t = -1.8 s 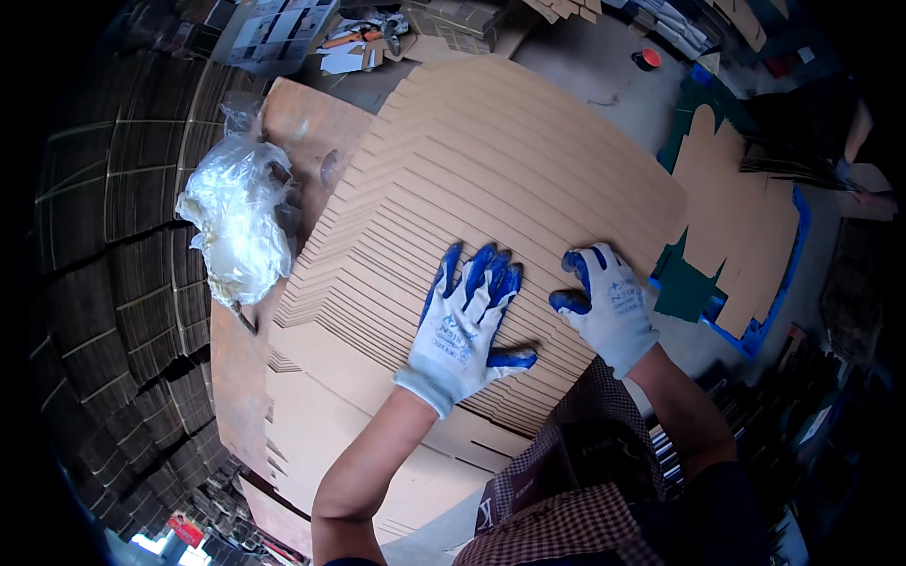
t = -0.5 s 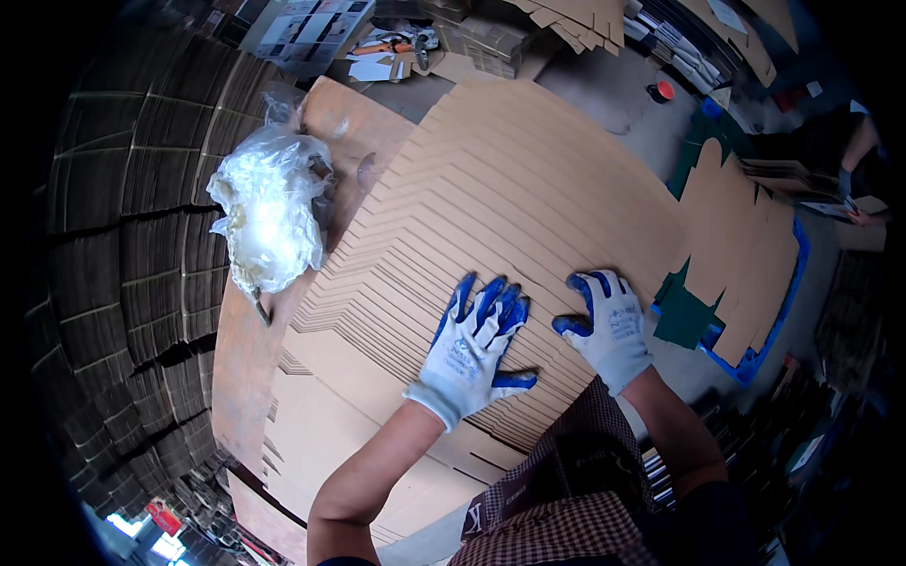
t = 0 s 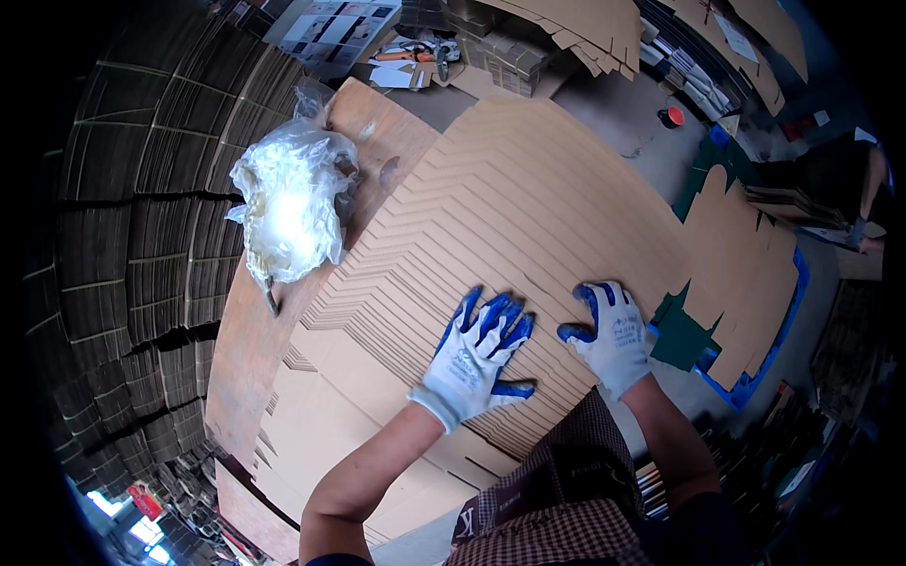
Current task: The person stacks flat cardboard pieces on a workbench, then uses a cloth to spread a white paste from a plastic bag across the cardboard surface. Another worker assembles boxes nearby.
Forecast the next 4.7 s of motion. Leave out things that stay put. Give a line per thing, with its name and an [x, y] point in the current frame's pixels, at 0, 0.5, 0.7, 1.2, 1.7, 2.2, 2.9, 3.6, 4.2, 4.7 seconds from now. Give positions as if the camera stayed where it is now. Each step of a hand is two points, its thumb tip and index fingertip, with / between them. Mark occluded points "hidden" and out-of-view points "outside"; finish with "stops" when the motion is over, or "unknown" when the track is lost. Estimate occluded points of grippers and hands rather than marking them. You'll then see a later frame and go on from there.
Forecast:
fanned stack of brown cardboard sheets: [507, 266] [503, 269] [507, 271] [501, 268] [495, 271] [488, 281] [482, 282] [483, 286] stops
left hand: [534, 394]/[534, 314] [530, 395]/[528, 316] [527, 402]/[527, 323] [521, 405]/[521, 328] [522, 407]/[520, 328] [489, 415]/[486, 364] [495, 435]/[497, 361] [488, 447]/[489, 372] [491, 445]/[492, 373] [499, 433]/[498, 357]
right hand: [564, 331]/[580, 288] [546, 343]/[563, 295] [545, 348]/[562, 300] [526, 360]/[540, 315] [537, 355]/[546, 311] [529, 364]/[541, 318] [511, 373]/[519, 334] stops

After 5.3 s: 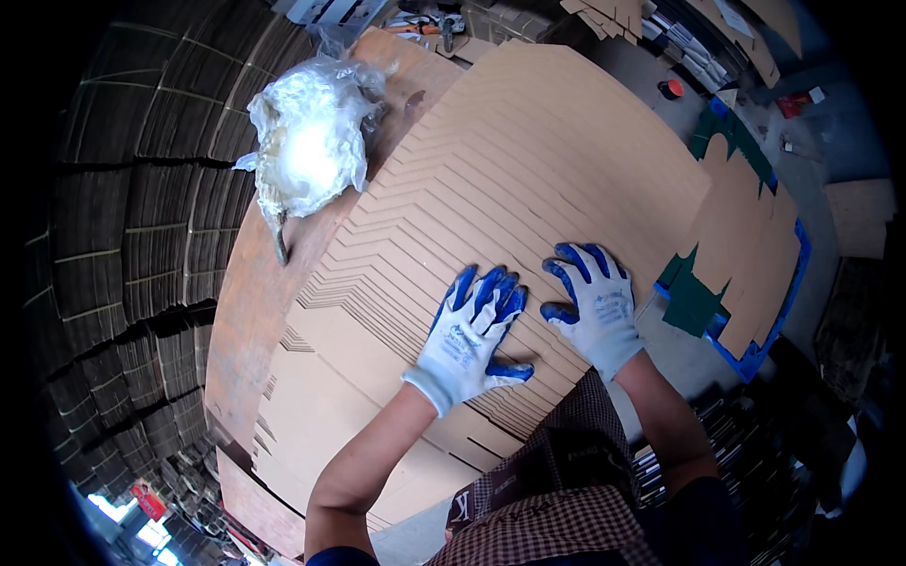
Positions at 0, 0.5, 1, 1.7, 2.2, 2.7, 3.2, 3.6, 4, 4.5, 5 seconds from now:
fanned stack of brown cardboard sheets: [510, 224] [524, 230] [516, 231] [515, 250] stops
left hand: [532, 375]/[526, 291] [465, 319]/[459, 260] [459, 317]/[450, 261] [496, 374]/[493, 320] [519, 387]/[515, 304] [493, 372]/[487, 308] [460, 332]/[471, 281] [460, 332]/[471, 281] [464, 337]/[472, 287] stops
right hand: [550, 308]/[552, 265] [605, 358]/[607, 347] [586, 377]/[599, 364] [548, 330]/[559, 298] [545, 327]/[554, 290] [551, 328]/[562, 294] [543, 429]/[555, 392] [539, 420]/[558, 388] [547, 411]/[547, 400] stops

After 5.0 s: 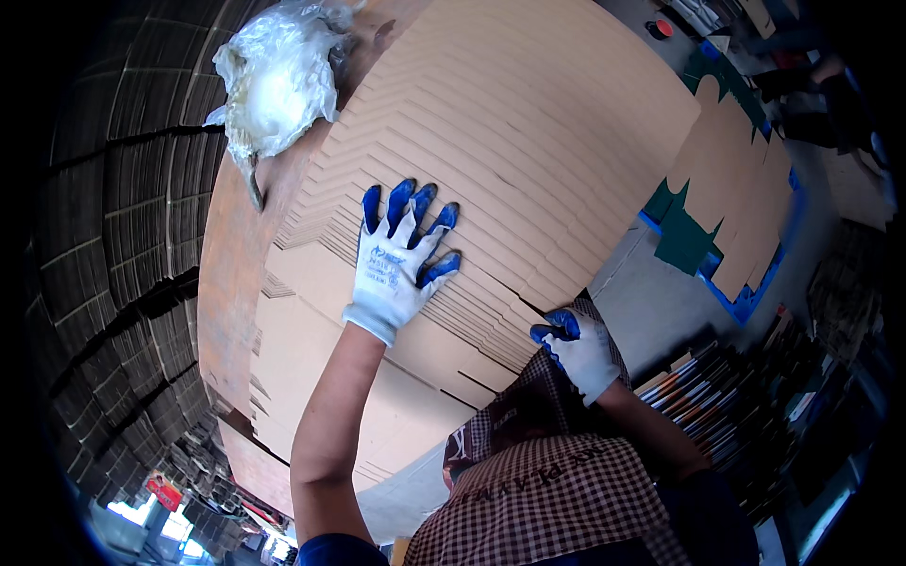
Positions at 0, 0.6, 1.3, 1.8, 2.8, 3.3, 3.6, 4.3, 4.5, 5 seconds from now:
fanned stack of brown cardboard sheets: [488, 170] [485, 171] [479, 176] [480, 180] [479, 175] [480, 172] [475, 175] [478, 177] [467, 185] [465, 189]
left hand: [450, 262]/[452, 214] [498, 354]/[481, 272] [488, 363]/[470, 282] [484, 353]/[462, 276] [487, 355]/[461, 282] [493, 345]/[477, 265] [491, 349]/[475, 267] unknown
right hand: [539, 337]/[543, 324] [495, 292]/[515, 262] [496, 290]/[519, 257] [478, 300]/[494, 270] [482, 296]/[499, 271] [495, 281]/[508, 256] [482, 298]/[500, 267] [483, 300]/[503, 255] [478, 297]/[498, 263] [456, 307]/[469, 279]

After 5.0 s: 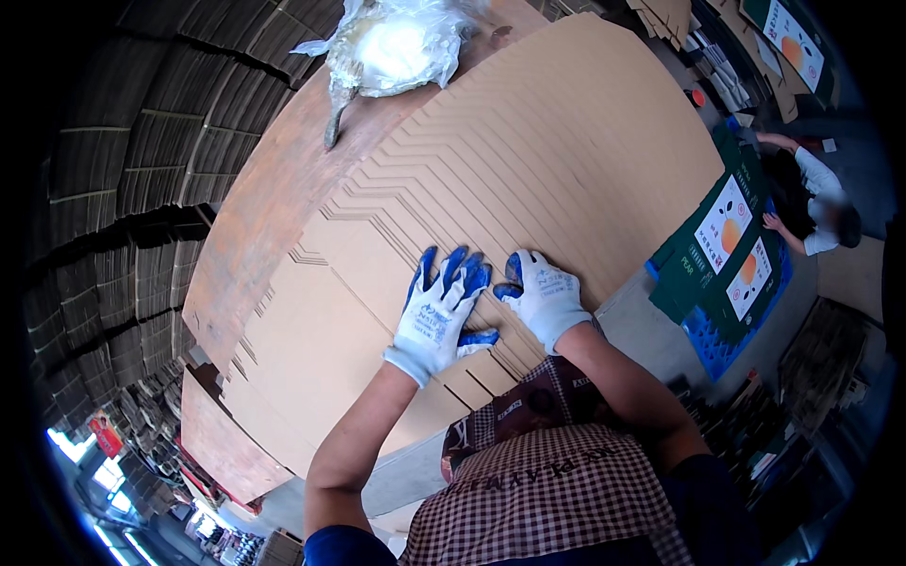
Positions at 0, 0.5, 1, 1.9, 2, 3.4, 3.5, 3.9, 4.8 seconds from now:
fanned stack of brown cardboard sheets: [538, 184] [539, 186] [536, 188] [534, 189] [534, 189] [542, 199] [536, 199] [529, 203] [526, 203]
left hand: [497, 340]/[488, 269] [492, 346]/[486, 277] [484, 347]/[479, 282] [490, 345]/[483, 275] [491, 345]/[484, 274] [424, 215]/[439, 177] [430, 222]/[447, 185] [429, 222]/[448, 185] [421, 222]/[429, 187]
right hand: [500, 290]/[516, 267] [490, 298]/[505, 275] [488, 298]/[505, 275] [492, 291]/[507, 275] [492, 290]/[508, 275] [551, 357]/[565, 337] [543, 357]/[561, 331] [542, 348]/[549, 332] [545, 338]/[563, 325]

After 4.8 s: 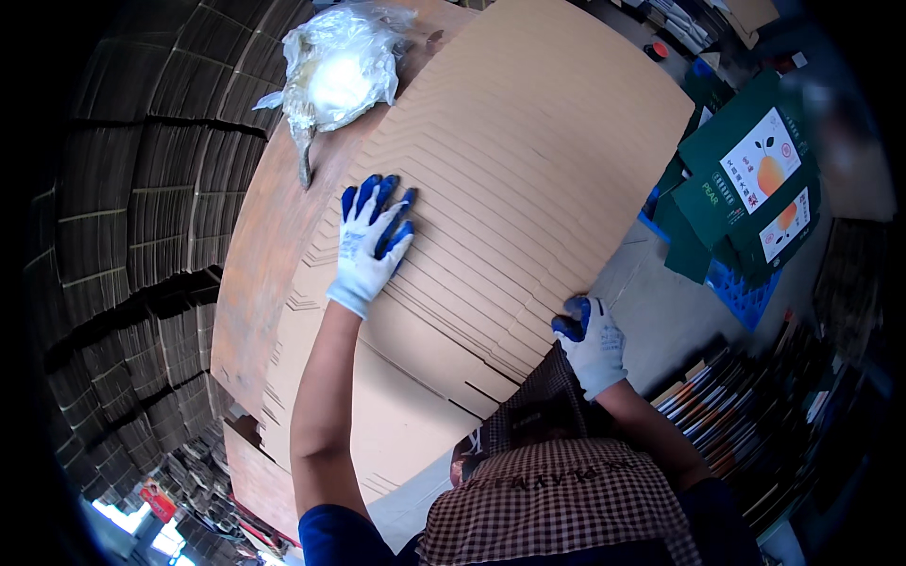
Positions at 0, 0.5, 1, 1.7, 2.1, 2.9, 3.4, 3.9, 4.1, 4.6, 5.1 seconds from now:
left hand: [405, 232]/[405, 198] [453, 357]/[443, 314] [428, 329]/[415, 287] [429, 328]/[415, 287] [431, 328]/[417, 286] [484, 370]/[471, 305] unknown
right hand: [557, 322]/[573, 305] [487, 329]/[502, 312] [520, 361]/[527, 329] [525, 370]/[526, 354] [534, 367]/[528, 354] [488, 322]/[498, 305] stops

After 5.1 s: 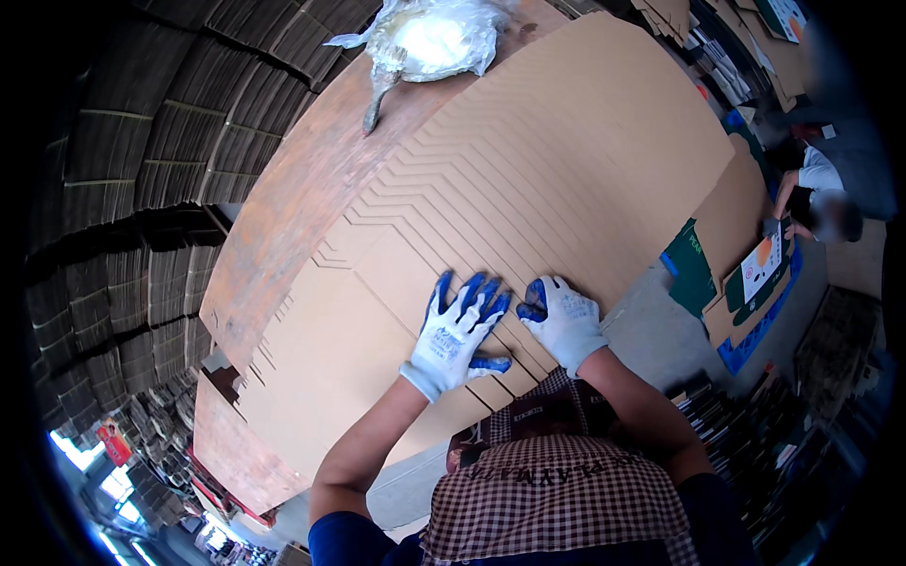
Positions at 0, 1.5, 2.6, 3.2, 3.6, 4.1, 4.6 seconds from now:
fanned stack of brown cardboard sheets: [555, 192] [567, 193] [555, 157] stops
glue brush: [372, 110] [372, 110] [372, 110] [381, 80] [383, 51] [304, 56] [507, 34]
left hand: [509, 366]/[508, 296] [396, 179]/[381, 151] [573, 279]/[546, 240] [559, 229]/[536, 204] [411, 103]/[396, 93] [426, 98]/[414, 98] [348, 42]/[361, 43]
right hand: [520, 311]/[537, 294] [550, 373]/[559, 368] [492, 165]/[494, 160] [393, 76]/[392, 71] [385, 66]/[390, 58] [322, 67]/[322, 58] [502, 22]/[486, 25]

